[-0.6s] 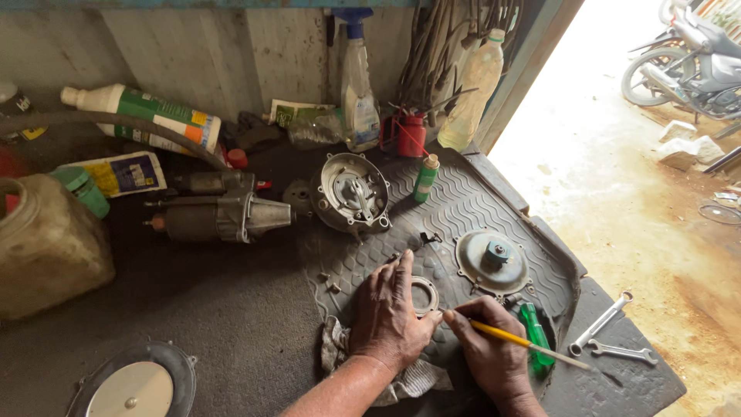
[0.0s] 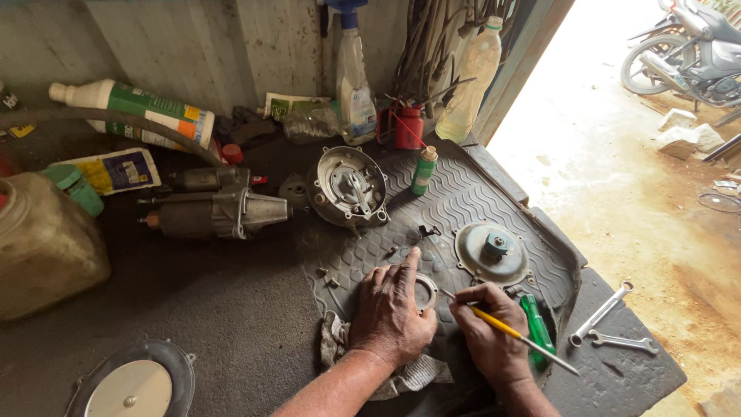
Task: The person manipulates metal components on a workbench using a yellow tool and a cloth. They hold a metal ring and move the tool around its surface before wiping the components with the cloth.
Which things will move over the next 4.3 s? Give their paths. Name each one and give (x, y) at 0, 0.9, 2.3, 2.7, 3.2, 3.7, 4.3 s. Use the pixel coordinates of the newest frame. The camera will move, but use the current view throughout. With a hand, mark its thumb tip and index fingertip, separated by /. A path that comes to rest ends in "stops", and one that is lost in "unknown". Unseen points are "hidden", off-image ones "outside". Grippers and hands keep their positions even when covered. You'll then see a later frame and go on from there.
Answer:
metal ring: (420, 292) (422, 290) (425, 289) (431, 290) (435, 294) (400, 270) (406, 284)
yellow-handled tool: (506, 330) (482, 314) (520, 299) (565, 342) (619, 340) (565, 361) (547, 328)
dirty striped cloth: (394, 375) (394, 375) (394, 375) (394, 375) (394, 375) (394, 375) (459, 294)
left hand: (426, 308)/(411, 245) (424, 308)/(410, 245) (431, 304)/(405, 228) (440, 309)/(416, 237) (435, 305)/(420, 253) (392, 259)/(376, 241) (399, 282)/(394, 254)
right hand: (457, 304)/(458, 302) (443, 294)/(447, 287) (443, 285)/(446, 278) (463, 314)/(466, 309) (483, 303)/(489, 299) (507, 318)/(482, 296) (479, 318)/(476, 295)

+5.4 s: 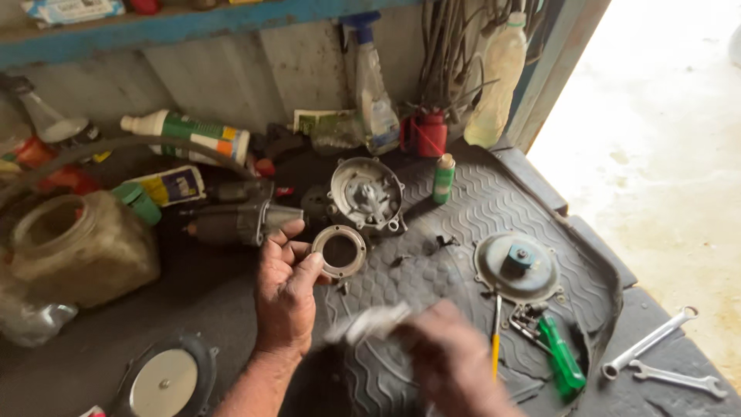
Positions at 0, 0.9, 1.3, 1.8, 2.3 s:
metal ring: (339, 251) (387, 297) (407, 317) hidden hidden
dirty striped cloth: (368, 326) (395, 280) (439, 321) (416, 281) (440, 343)
left hand: (318, 259)/(306, 230) (400, 306)/(399, 295) (395, 304)/(399, 284) (389, 298)/(390, 277) (407, 307)/(412, 282)
right hand: (411, 354)/(390, 334) (417, 313)/(401, 280) (440, 379)/(425, 353) (405, 328)/(399, 310) (474, 373)/(462, 342)

